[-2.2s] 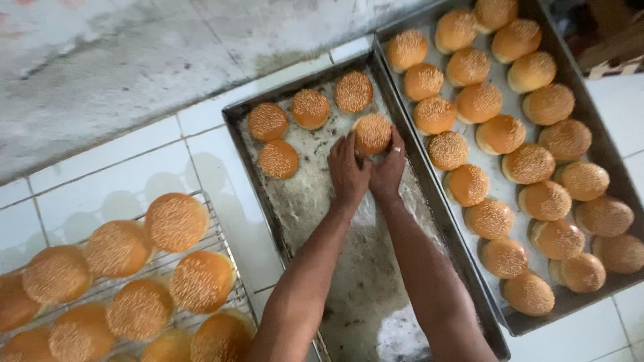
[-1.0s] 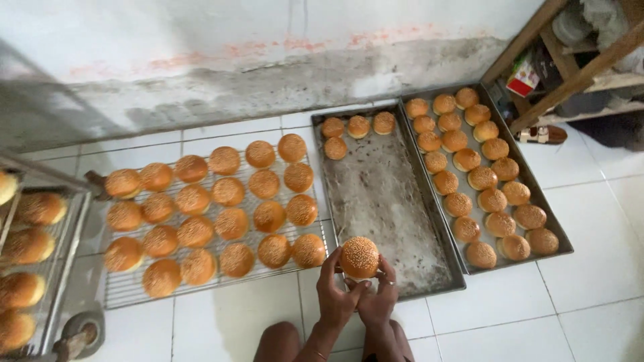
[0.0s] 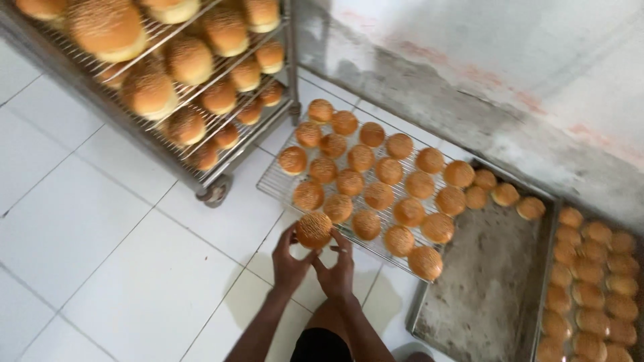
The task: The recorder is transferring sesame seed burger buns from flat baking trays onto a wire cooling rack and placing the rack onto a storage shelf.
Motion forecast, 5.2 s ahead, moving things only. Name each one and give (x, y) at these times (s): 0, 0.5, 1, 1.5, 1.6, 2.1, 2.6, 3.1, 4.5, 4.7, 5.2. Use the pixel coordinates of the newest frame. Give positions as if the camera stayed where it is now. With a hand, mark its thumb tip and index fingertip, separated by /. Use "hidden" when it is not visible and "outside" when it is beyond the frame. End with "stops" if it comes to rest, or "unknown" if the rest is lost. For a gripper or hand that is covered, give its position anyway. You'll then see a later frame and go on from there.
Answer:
sesame seed bun: (314, 230) (267, 187) (270, 178) stops
left hand: (320, 250)/(297, 221) (276, 202)/(254, 179) (274, 197)/(260, 169) (275, 194)/(261, 168) (275, 196)/(261, 169) (286, 213)/(271, 172) (297, 212)/(304, 175) (298, 213)/(306, 179) (315, 221)/(330, 188) (310, 191)/(316, 164) (313, 182)/(315, 153)
right hand: (312, 255)/(333, 228) (268, 219)/(285, 189) (264, 215)/(285, 181) (266, 216)/(287, 184) (266, 216)/(287, 184) (300, 213)/(305, 199) (299, 211)/(319, 184) (304, 212)/(320, 187) (323, 219)/(346, 195) (328, 191)/(342, 169) (316, 185)/(329, 159)

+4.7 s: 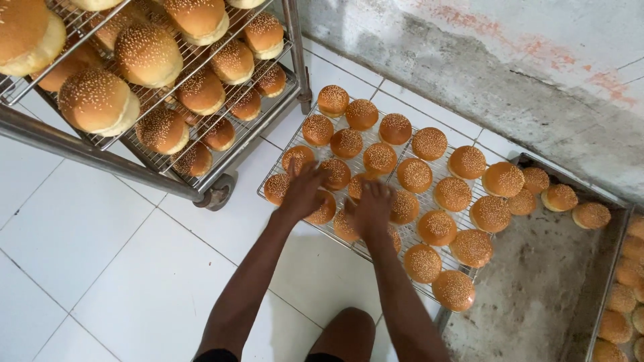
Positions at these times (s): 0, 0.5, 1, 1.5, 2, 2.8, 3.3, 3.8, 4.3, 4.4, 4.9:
sesame seed bun: (278, 188) (278, 188) (278, 188) (278, 188) (278, 188) (277, 182) (278, 184) (275, 211) stops
left hand: (326, 204)/(332, 173) (329, 193)/(330, 158) (318, 180)/(315, 148) (296, 156)/(284, 152) (297, 157)/(287, 148) (276, 184)/(267, 169) (281, 194)/(270, 173) (332, 239)/(321, 210) (364, 283)/(354, 241) (365, 285)/(357, 245) (364, 308)/(357, 268)
right hand: (346, 203)/(363, 178) (333, 195)/(348, 164) (335, 189)/(345, 165) (307, 176)/(311, 144) (302, 175)/(314, 148) (272, 197)/(292, 175) (279, 203)/(301, 177) (394, 244)/(396, 232) (420, 277)/(431, 262) (424, 287)/(436, 271) (440, 344)/(457, 325)

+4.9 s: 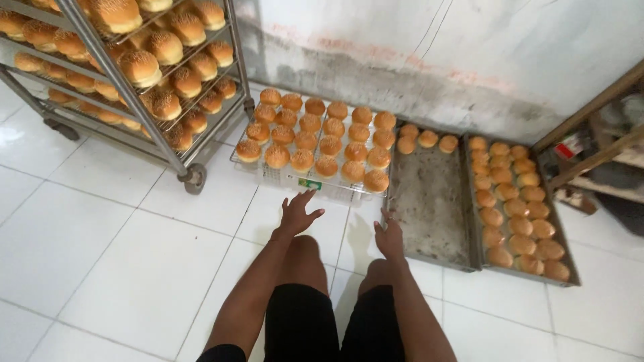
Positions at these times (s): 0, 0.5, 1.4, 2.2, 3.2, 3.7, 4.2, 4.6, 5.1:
wire cooling rack: (319, 141) (319, 141) (315, 152) (318, 162) (316, 169) (322, 169) stops
sesame seed bun: (248, 150) (248, 150) (248, 150) (238, 149) (249, 121) (258, 119) (261, 120) (259, 116) (255, 119)
sesame seed bun: (277, 156) (277, 156) (277, 156) (258, 167) (256, 148) stops
sesame seed bun: (302, 160) (302, 160) (302, 160) (283, 178) (271, 165) stops
sesame seed bun: (283, 135) (283, 135) (283, 135) (273, 144) (279, 134) (287, 134) stops
sesame seed bun: (258, 132) (258, 132) (258, 132) (249, 137) (264, 119) (274, 119) (277, 121) (275, 116) (272, 118)
left hand: (323, 212)/(313, 191) (320, 220)/(310, 199) (317, 209)/(322, 208) (304, 213)/(309, 212) (277, 211)/(280, 208) (276, 210)/(278, 206) (269, 213)/(270, 209) (270, 212)/(269, 209) (268, 215)/(275, 219)
right hand: (376, 221)/(382, 207) (378, 214)/(383, 198) (392, 192)/(389, 194) (379, 225)/(373, 227) (400, 180)/(392, 183) (400, 190)/(394, 193) (393, 193)/(391, 201) (388, 195)/(385, 194) (386, 189)/(386, 197)

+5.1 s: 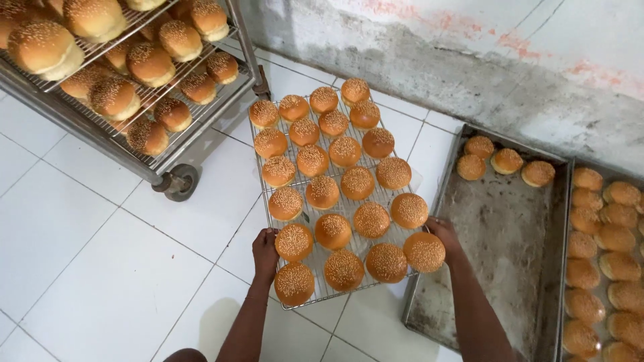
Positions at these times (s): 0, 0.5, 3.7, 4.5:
wire cooling rack: (340, 186) (341, 189) hidden outside
sesame seed bun: (263, 114) (267, 115) outside outside
sesame seed bun: (270, 143) (272, 145) outside outside
sesame seed bun: (278, 171) (278, 173) outside outside
sesame seed bun: (304, 132) (306, 135) outside outside
sesame seed bun: (293, 108) (297, 111) outside outside
left hand: (271, 229)/(279, 232) (267, 228)/(272, 243) unknown

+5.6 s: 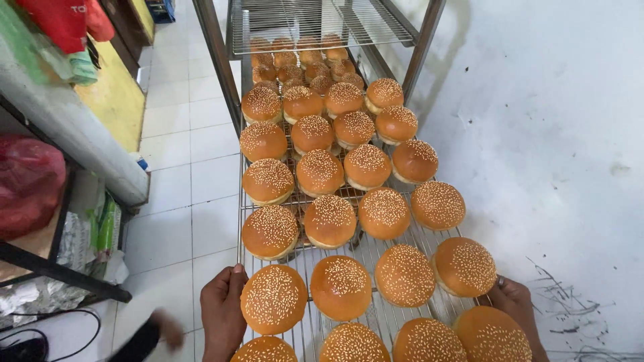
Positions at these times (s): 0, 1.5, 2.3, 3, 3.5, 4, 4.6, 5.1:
wire cooling rack: (352, 209) (328, 172) (321, 142) (334, 127) (332, 118) (322, 113) (314, 117) (308, 116)
sesame seed bun: (262, 105) (249, 89) (246, 67) (259, 55) (257, 49) (250, 46) (250, 45) (250, 34)
sesame seed bun: (263, 142) (252, 115) (250, 88) (261, 76) (260, 67) (254, 63) (251, 64) (247, 56)
sesame seed bun: (268, 181) (256, 145) (255, 115) (269, 99) (267, 91) (258, 86) (253, 87) (246, 82)
sesame seed bun: (312, 134) (293, 110) (287, 84) (296, 70) (292, 62) (283, 58) (284, 60) (283, 53)
sesame seed bun: (302, 104) (283, 86) (279, 66) (287, 51) (283, 47) (274, 43) (279, 44) (279, 34)
left hand: (239, 267)/(248, 289) (229, 214)/(245, 215) (207, 214)/(241, 202) (279, 231)/(251, 190) (281, 209)/(255, 174) (273, 204)/(250, 175) (248, 212)/(226, 189) (227, 221)/(206, 204)
right hand: (483, 279)/(474, 286) (445, 224)/(437, 233) (422, 184)/(417, 192) (427, 182)/(422, 187) (417, 175)/(412, 179) (416, 149)/(410, 151) (413, 153)/(406, 151) (407, 204)/(407, 186)

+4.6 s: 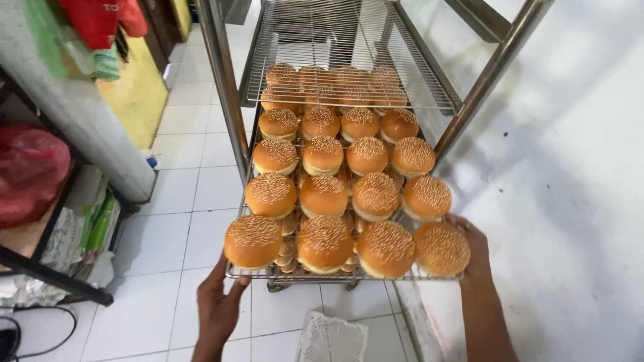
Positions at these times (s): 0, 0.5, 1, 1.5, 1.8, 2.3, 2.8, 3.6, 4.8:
wire cooling rack: (344, 166) (337, 162) (339, 157) (345, 140) (343, 130) (341, 120) (336, 115) (339, 109) (336, 107)
sesame seed bun: (282, 76) (283, 63) (284, 65) (292, 49) (291, 42) stops
sesame seed bun: (280, 99) (276, 87) (278, 90) (288, 72) (287, 64) stops
sesame seed bun: (278, 125) (270, 117) (273, 118) (282, 97) (282, 89) (282, 83) (278, 81) (285, 77) (283, 76)
sesame seed bun: (319, 98) (319, 88) (320, 90) (328, 72) (325, 65) (322, 63) (315, 61) stops
sesame seed bun: (315, 78) (317, 66) (318, 67) (326, 52) (325, 45) (322, 46) (315, 45) stops
left hand: (251, 276)/(229, 244) (226, 280)/(206, 256) (232, 276)/(212, 250) (239, 243)/(219, 221) (243, 228)/(222, 206) (245, 210)/(229, 193) (239, 199)/(234, 191) (246, 180)/(246, 185) (244, 173)/(250, 175)
right hand: (457, 221)/(448, 216) (442, 284)/(444, 258) (446, 276)/(448, 252) (440, 248)/(449, 225) (436, 233)/(445, 211) (431, 211)/(440, 194) (431, 194)/(433, 185) (427, 181)/(420, 185) (420, 175)/(418, 178)

